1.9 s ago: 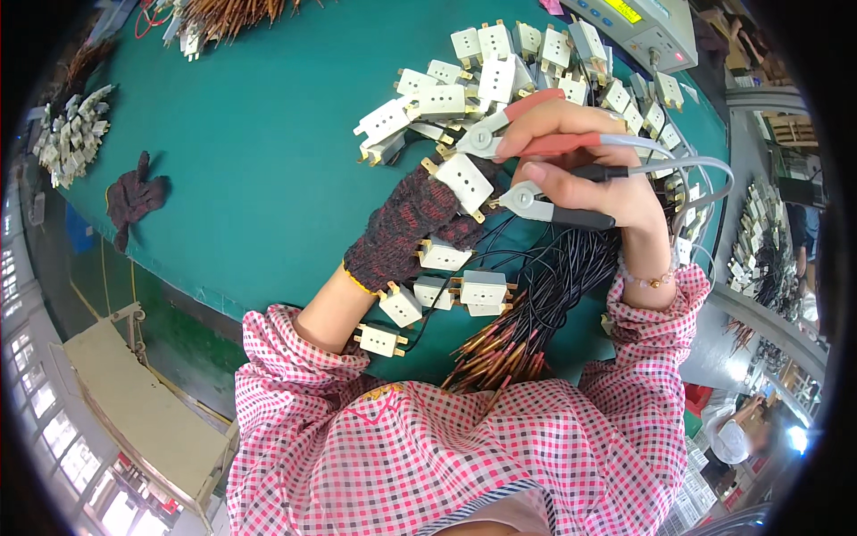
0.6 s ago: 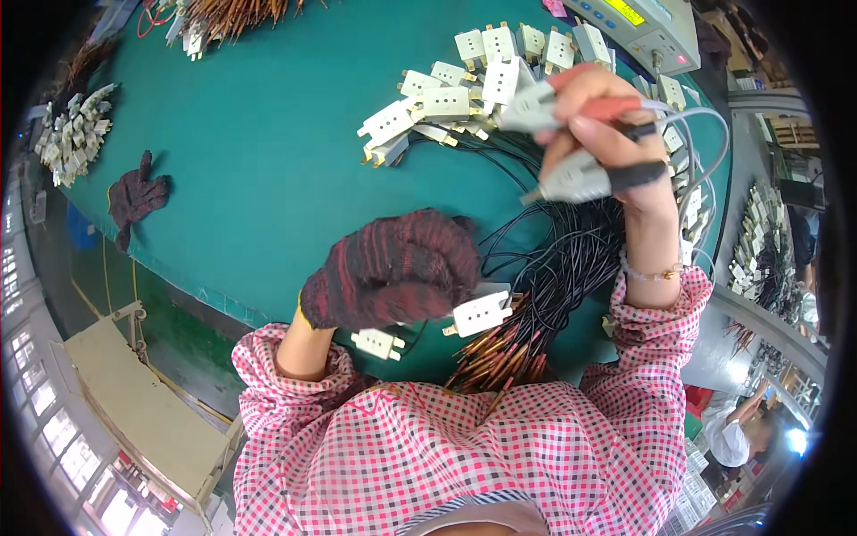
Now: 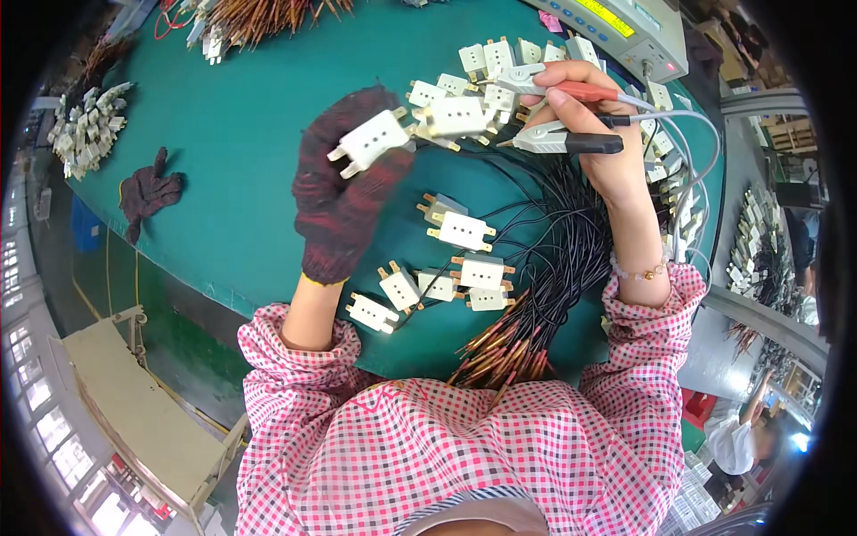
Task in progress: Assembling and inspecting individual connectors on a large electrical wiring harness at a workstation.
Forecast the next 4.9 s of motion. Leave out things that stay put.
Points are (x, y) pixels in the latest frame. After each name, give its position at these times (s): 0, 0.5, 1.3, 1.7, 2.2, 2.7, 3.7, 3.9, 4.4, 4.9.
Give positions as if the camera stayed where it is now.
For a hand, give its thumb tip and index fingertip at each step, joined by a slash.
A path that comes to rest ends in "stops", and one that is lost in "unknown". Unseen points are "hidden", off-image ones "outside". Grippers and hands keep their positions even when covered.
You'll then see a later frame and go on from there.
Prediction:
red and black test clips: (556, 113) (525, 101) (472, 178) (474, 196) (470, 259) (569, 97) (527, 196) (529, 194) (509, 215) (513, 120)
white wired connector: (371, 141) (378, 144) (429, 213) (431, 232) (427, 300) (416, 320) stops
white wired connector: hidden hidden hidden (427, 147) (427, 147) (433, 154) (473, 232) (473, 229) (473, 236) (462, 243)
left hand: (406, 158)/(370, 99) (376, 159)/(372, 129) (419, 227)/(421, 163) (429, 253)/(442, 173) (401, 339)/(453, 263) (429, 176)/(425, 130) (469, 240)/(481, 184) (467, 233)/(479, 181) (461, 255)/(468, 191) (463, 271)/(467, 241)
right hand: (553, 92)/(538, 79) (516, 112)/(507, 90) (478, 189)/(462, 167) (480, 217)/(465, 193) (493, 297)/(470, 281) (571, 68)/(562, 62) (531, 211)/(517, 190) (532, 210)/(518, 189) (513, 233)/(503, 216) (504, 116)/(492, 108)

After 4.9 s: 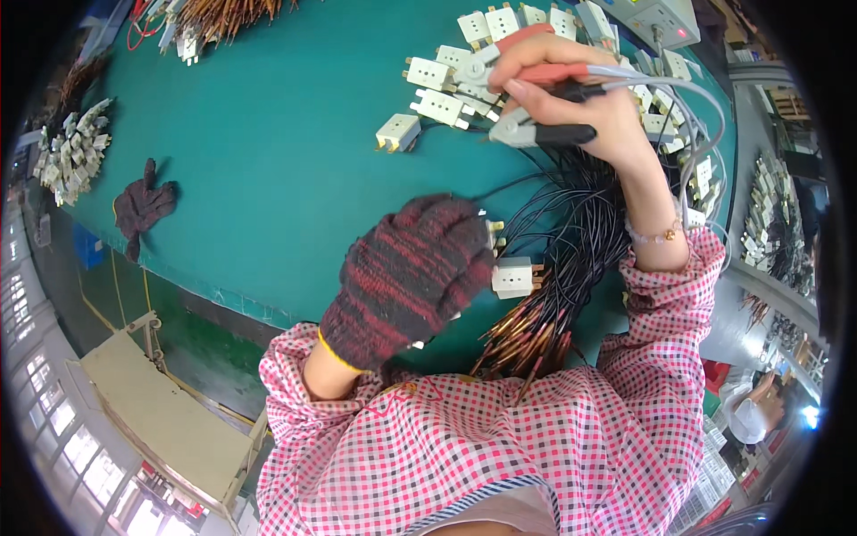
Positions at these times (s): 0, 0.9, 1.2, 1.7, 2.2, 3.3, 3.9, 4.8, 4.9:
red and black test clips: (525, 96) (463, 100) (473, 96) (473, 117) (459, 128) (481, 115) (510, 83) (496, 114) (497, 116)
white wired connector: (477, 236) (462, 246) stops
white wired connector: (398, 131) (398, 131) (396, 128) (390, 160) (397, 173) (407, 247) (447, 263) stops
white wired connector: (439, 107) (439, 107) (439, 107) hidden hidden hidden (429, 156) (429, 162) (433, 164)
left hand: (479, 260)/(481, 227) (421, 158)/(367, 141) (412, 135)/(382, 108) (417, 189)/(398, 141) (408, 203)/(401, 172) (351, 155)/(385, 111) (436, 175)/(425, 136) (420, 176)/(425, 112) (424, 175)/(426, 115)
right hand: (515, 93)/(500, 85) (446, 102)/(435, 89) (467, 109)/(454, 95) (469, 119)/(455, 105) (452, 151)/(436, 129) (473, 112)/(457, 99) (495, 90)/(483, 76) (488, 131)/(475, 114) (484, 137)/(471, 120)

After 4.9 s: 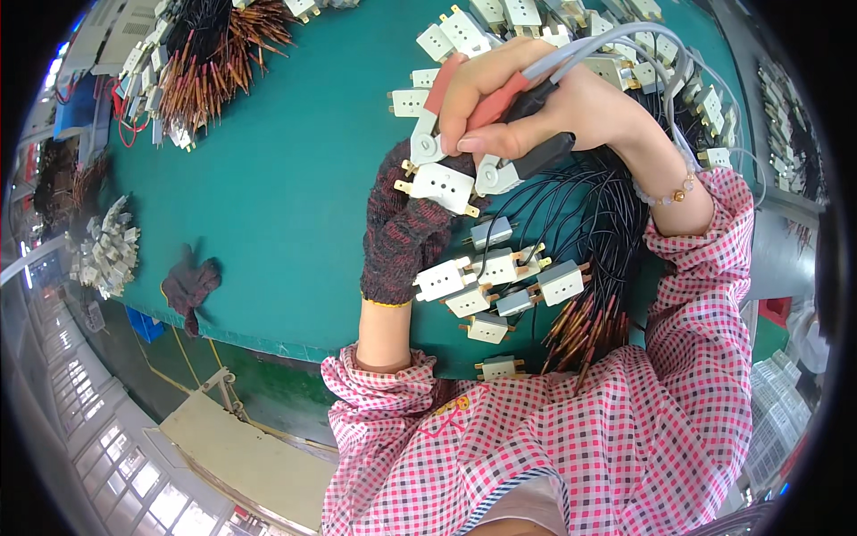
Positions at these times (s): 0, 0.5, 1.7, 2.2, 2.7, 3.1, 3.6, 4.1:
red and black test clips: (479, 133) (478, 131) (498, 57) (496, 70) (473, 138) (473, 145) (456, 144) (463, 143)
white wired connector: (442, 188) (443, 189) (435, 264) stops
white wired connector: (408, 103) (408, 103) (408, 103) (402, 159) (433, 199) (434, 201) (425, 181) (435, 186)
left hand: (435, 203)/(422, 140) (433, 202)/(422, 143) (435, 178)/(443, 153) (428, 176)/(395, 125) (441, 230)/(427, 146) (442, 225)/(430, 154) (436, 196)/(422, 151) (452, 199)/(436, 150)
right hand: (473, 158)/(456, 144) (476, 153)/(460, 140) (513, 56)/(490, 38) (489, 83)/(470, 64) (467, 169)/(449, 153) (468, 166)/(452, 153) (457, 169)/(438, 154) (456, 169)/(444, 157)

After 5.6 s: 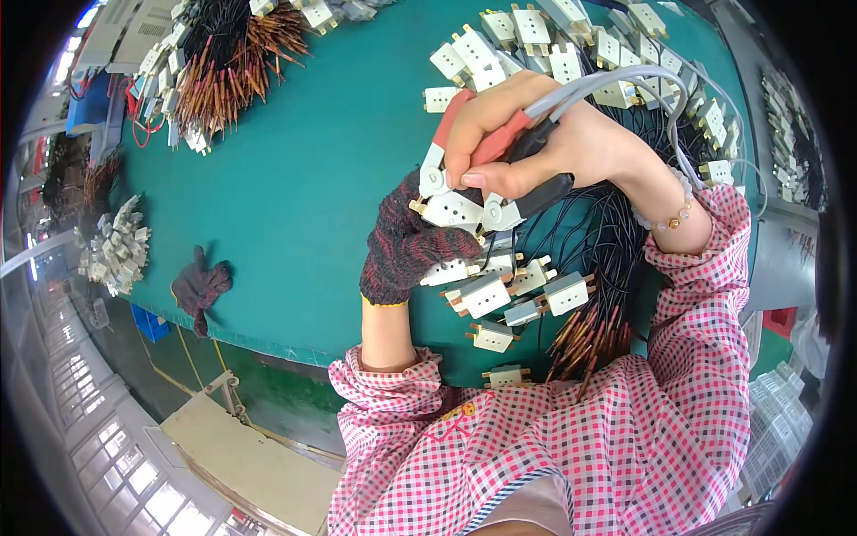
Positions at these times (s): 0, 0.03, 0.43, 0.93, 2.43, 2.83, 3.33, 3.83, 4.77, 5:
red and black test clips: (482, 167) (482, 168) (483, 174) (479, 177) (485, 160) (486, 163) (478, 169) (488, 157) (508, 134) (507, 133)
white wired connector: (453, 212) (452, 212) (453, 215) (452, 213) (450, 196) (451, 196) (446, 199) (449, 210) (459, 270) (459, 270)
left hand: (475, 246)/(458, 171) (474, 244)/(457, 171) (469, 244)/(456, 174) (468, 242)/(460, 182) (457, 216)/(443, 156) (457, 214)/(438, 155) (458, 210)/(441, 155) (406, 200)/(456, 181) (478, 199)/(468, 149) (477, 202)/(469, 147)
right hand: (476, 192)/(464, 177) (475, 192)/(464, 179) (479, 200)/(461, 185) (472, 205)/(464, 189) (483, 178)/(470, 164) (485, 186)/(469, 168) (477, 194)/(465, 175) (485, 172)/(472, 157) (503, 159)/(490, 147) (506, 156)/(491, 145)

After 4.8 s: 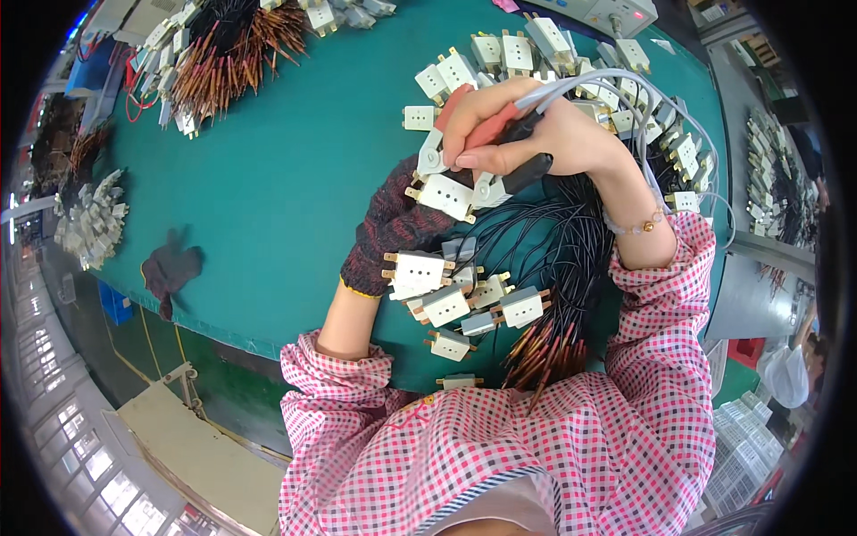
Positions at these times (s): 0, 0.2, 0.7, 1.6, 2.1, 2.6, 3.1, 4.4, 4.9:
red and black test clips: (477, 149) (476, 148) (477, 148) (489, 85) (473, 123) (469, 151) (466, 157) (486, 97) (483, 132)
white wired connector: (446, 197) (444, 195) (453, 231) (472, 310) (455, 277) stops
white wired connector: (419, 118) (419, 118) (419, 118) (419, 118) (408, 168) (427, 203) (433, 206) (420, 247) (420, 247)
right hand: (469, 172)/(459, 159) (472, 168)/(460, 158) (476, 173)/(462, 158) (476, 81)/(468, 75) (461, 130)/(457, 121) (461, 168)/(452, 158) (456, 183)/(447, 169) (470, 88)/(463, 84) (477, 150)/(465, 139)

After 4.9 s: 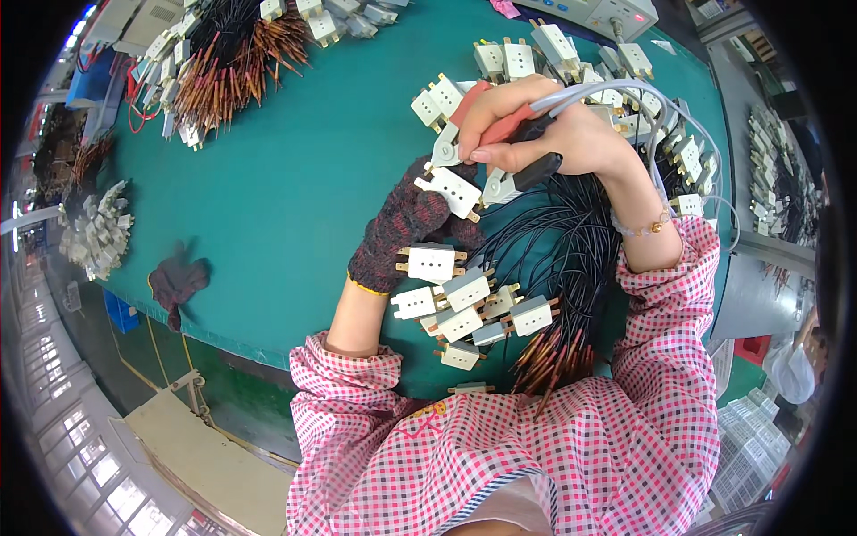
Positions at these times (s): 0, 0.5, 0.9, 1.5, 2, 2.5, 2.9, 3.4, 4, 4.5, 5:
red and black test clips: (490, 145) (491, 149) (478, 155) (503, 78) (495, 81) (477, 109) (471, 126) (472, 131) (469, 123) (489, 77) (484, 101)
white wired connector: (454, 192) (457, 193) (456, 197) (471, 252) stops
white wired connector: hidden hidden hidden (447, 100) (451, 100) (420, 152) (426, 162) (431, 169) (418, 165) (406, 207) (406, 207)
white wired connector: (427, 107) (427, 107) (427, 107) (427, 107) (427, 107) (427, 107) (427, 107) (427, 107) (427, 107) (427, 107) (406, 147)
left hand: (441, 200)/(460, 158) (441, 202)/(456, 159) (447, 200)/(451, 156) (432, 178)/(476, 168) (438, 169)/(476, 144) (399, 163)/(425, 135) (409, 179)/(423, 157) (406, 180)/(425, 158) (396, 165)/(418, 145) (442, 183)/(439, 140) (359, 156)/(409, 127)
right hand: (484, 163)/(472, 152) (484, 165)/(473, 156) (469, 169)/(461, 161) (485, 69)/(477, 63) (476, 74)/(468, 66) (466, 109)/(457, 101) (459, 136)/(452, 124) (460, 141)/(451, 133) (455, 117)/(447, 109) (477, 63)/(465, 55) (468, 97)/(459, 92)

